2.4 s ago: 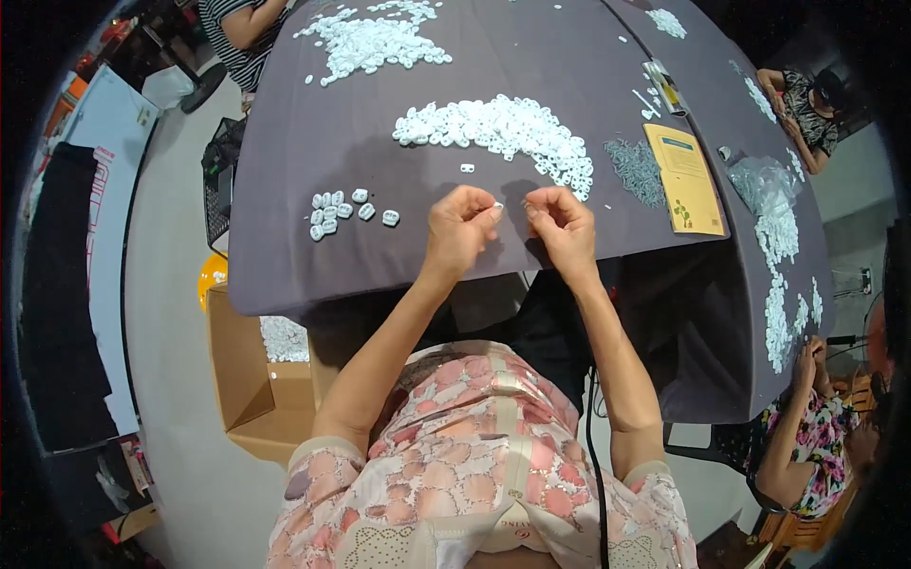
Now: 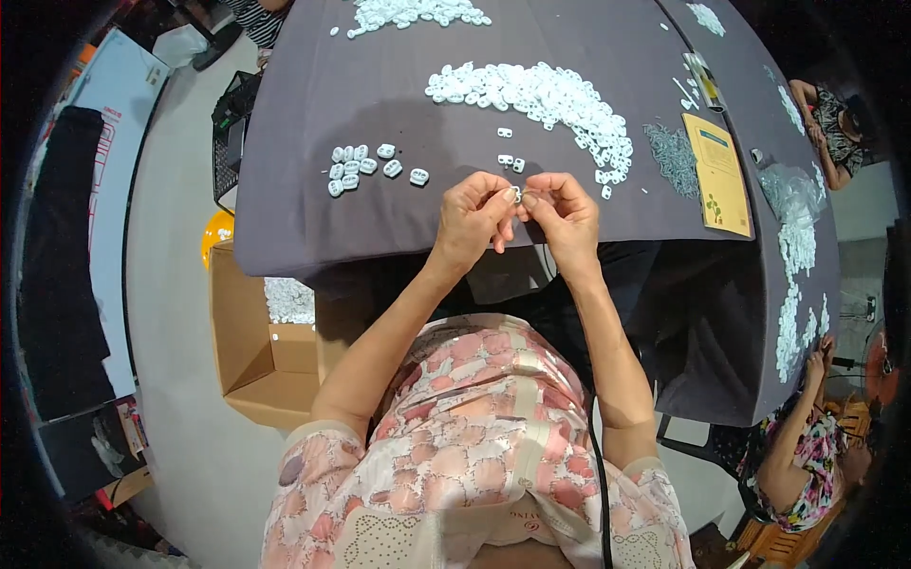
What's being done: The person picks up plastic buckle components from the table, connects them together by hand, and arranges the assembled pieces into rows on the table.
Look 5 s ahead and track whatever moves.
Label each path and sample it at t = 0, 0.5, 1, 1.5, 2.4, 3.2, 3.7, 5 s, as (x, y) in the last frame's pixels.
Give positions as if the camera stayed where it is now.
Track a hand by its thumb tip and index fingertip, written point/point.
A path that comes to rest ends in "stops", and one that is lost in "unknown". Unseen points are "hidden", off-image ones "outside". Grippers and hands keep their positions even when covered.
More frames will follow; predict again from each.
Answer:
small white two-hole buckle insert: (515, 193) (517, 192) (517, 193) (518, 192) (518, 195) (513, 190) (507, 178) (520, 166)
left hand: (511, 190)/(515, 196) (511, 190)/(514, 197) (511, 190)/(516, 198) (511, 190)/(515, 198) (511, 193)/(515, 200) (514, 191)/(520, 190) (506, 179)/(510, 182) (520, 174)/(523, 177)
right hand: (528, 194)/(528, 183) (527, 196)/(527, 185) (531, 193)/(531, 184) (532, 195)/(531, 186) (536, 201)/(531, 189) (527, 190)/(528, 184) (511, 104)/(513, 100) (510, 108)/(513, 103)

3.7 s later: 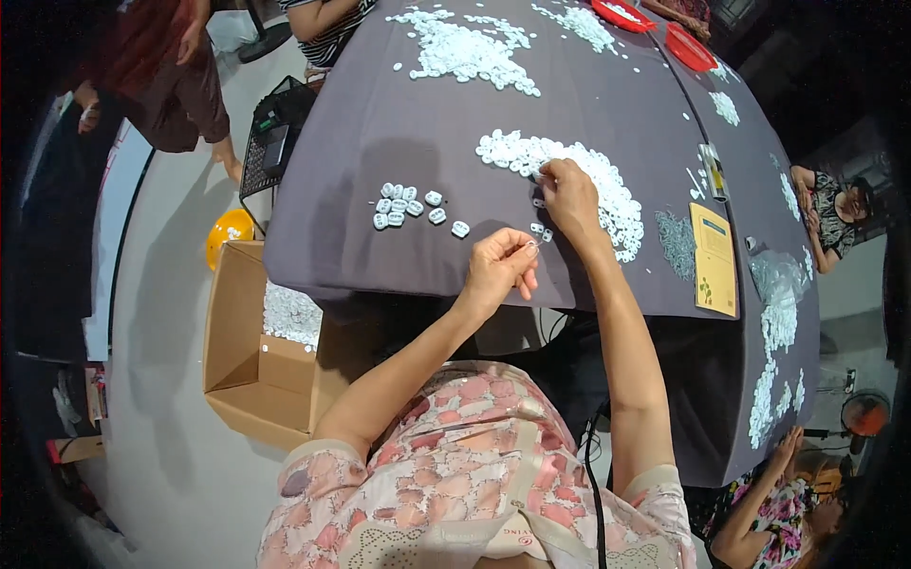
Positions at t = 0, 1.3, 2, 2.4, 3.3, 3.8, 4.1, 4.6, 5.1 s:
small white two-hole buckle insert: (534, 245) (548, 235) (548, 235) (549, 235) (528, 255) (540, 259) (527, 257) (540, 262) (543, 261)
left hand: (533, 246)/(536, 248) (546, 243)/(547, 246) (549, 245)/(551, 249) (550, 245)/(550, 250) (529, 256)/(531, 256) (536, 260)/(539, 259) (532, 258)/(536, 257) (540, 264)/(545, 263) (535, 265)/(540, 261)
right hand: (545, 177)/(547, 173) (543, 180)/(546, 176) (559, 192)/(560, 187) (555, 192)/(556, 190) (621, 102)/(631, 75) (666, 61)/(664, 33) (681, 62)/(671, 28) (682, 68)/(673, 33) (690, 72)/(680, 40)

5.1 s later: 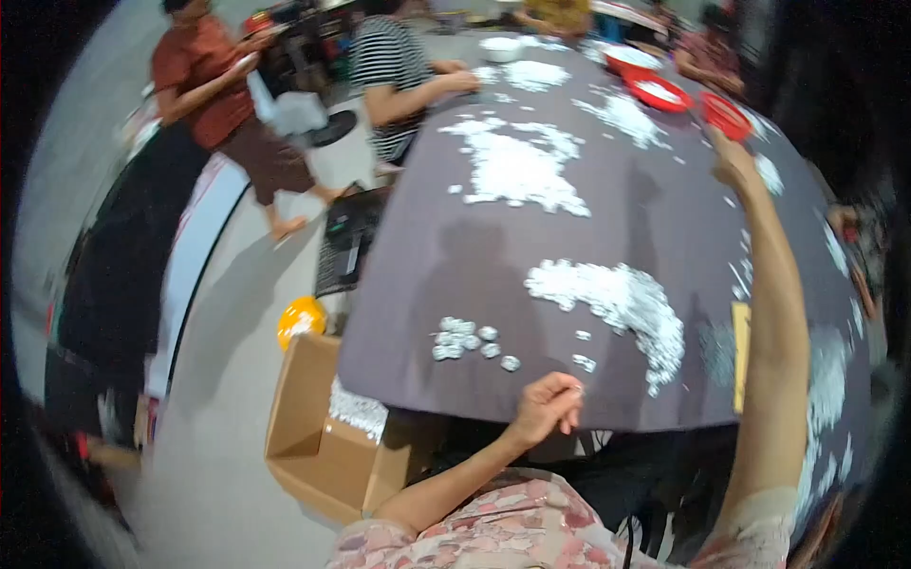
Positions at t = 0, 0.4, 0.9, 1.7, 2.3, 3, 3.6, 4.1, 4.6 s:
small white two-hole buckle insert: (581, 388) (571, 395) (562, 389) (563, 383) (563, 386) (571, 396) (573, 391) (571, 381) (573, 381)
left hand: (574, 392)/(579, 388) (567, 395)/(572, 394) (559, 390)/(562, 387) (560, 380)/(565, 381) (560, 385)/(563, 387) (561, 396)/(567, 393) (567, 390)/(571, 390) (567, 381)/(573, 381) (569, 382)/(575, 381)
right hand: (721, 160)/(708, 125) (721, 162)/(710, 129) (674, 250)/(674, 244) (670, 264)/(671, 263) (724, 292)/(727, 293) (688, 105)/(685, 110) (682, 214)/(680, 211) (666, 270)/(670, 263) (679, 263)/(679, 265)

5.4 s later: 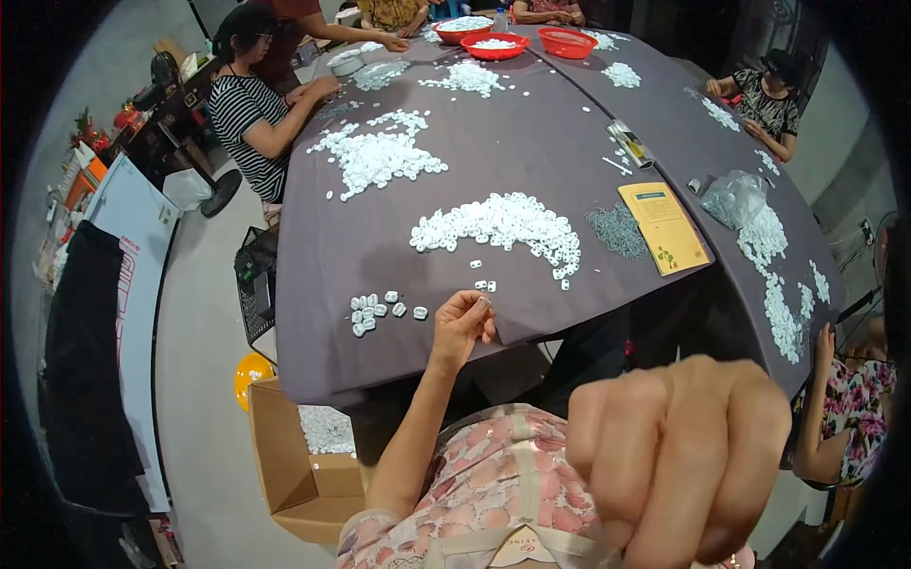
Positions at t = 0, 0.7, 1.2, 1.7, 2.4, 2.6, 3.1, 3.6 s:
white oval buckle shell: (534, 212) (507, 277) (503, 288) (500, 290) stops
right hand: (716, 559)/outside (515, 273)/(507, 264) (509, 290)/(504, 275) (509, 293)/(500, 282) (506, 288)/(496, 280) (507, 287)/(497, 280) (506, 291)/(496, 285) (507, 292)/(503, 285)

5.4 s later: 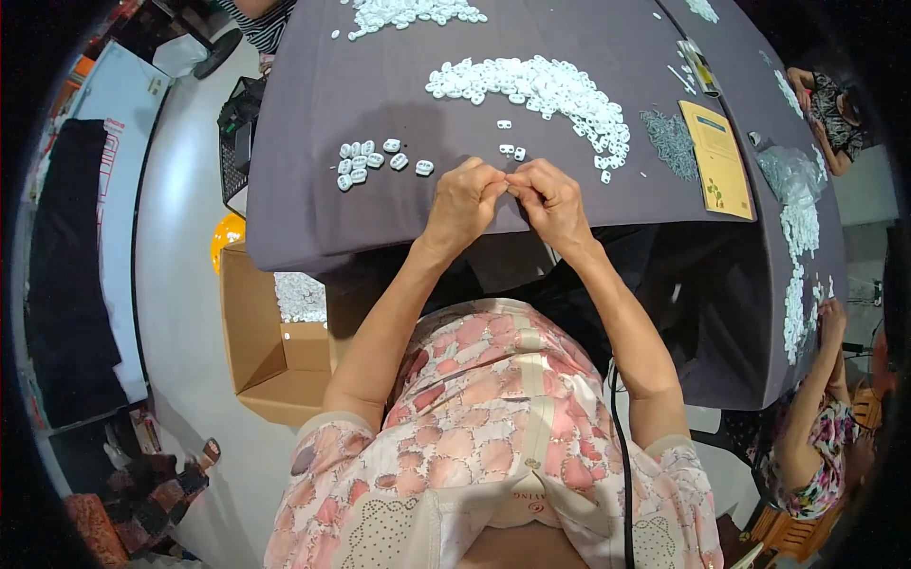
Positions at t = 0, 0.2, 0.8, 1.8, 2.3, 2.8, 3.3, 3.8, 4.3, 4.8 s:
white oval buckle shell: hidden hidden (506, 181) (408, 152) stops
small white two-hole buckle insert: (520, 154) (520, 154) (520, 154) (523, 153) (546, 174) (567, 170) (563, 164) (550, 174) (512, 181) (514, 181)
left hand: (501, 184)/(502, 177) (499, 186)/(499, 180) (498, 176)/(499, 182) (451, 163)/(448, 161) (512, 169)/(510, 164) (503, 162)/(501, 158) (502, 149)/(501, 144) (545, 174)/(546, 172) (507, 183)/(506, 185) (507, 185)/(505, 187)
right hand: (519, 185)/(517, 181) (515, 186)/(515, 184) (511, 193)/(510, 171) (527, 157)/(532, 152) (551, 172)/(547, 169) (567, 171)/(563, 164) (564, 166)/(560, 159) (550, 178)/(550, 173) (645, 164)/(643, 158) (655, 149)/(654, 147)

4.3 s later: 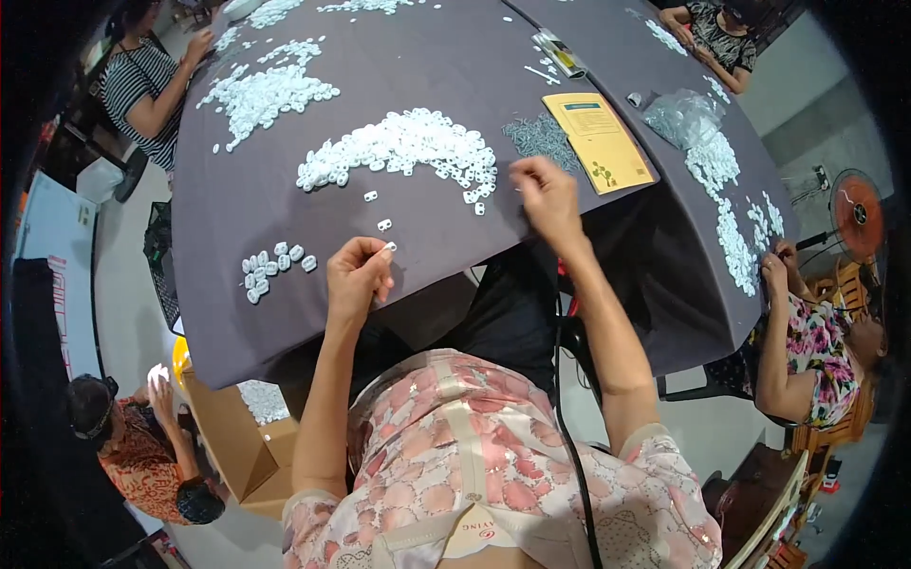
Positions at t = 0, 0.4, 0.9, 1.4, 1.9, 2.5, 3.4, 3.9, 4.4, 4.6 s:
right hand: (517, 178)/(514, 172) (529, 156)/(529, 154) (535, 156)/(534, 155) (542, 161)/(534, 157) (526, 155)/(526, 153) (523, 166)/(519, 164) (478, 199)/(472, 192) (409, 239)/(406, 232) stops

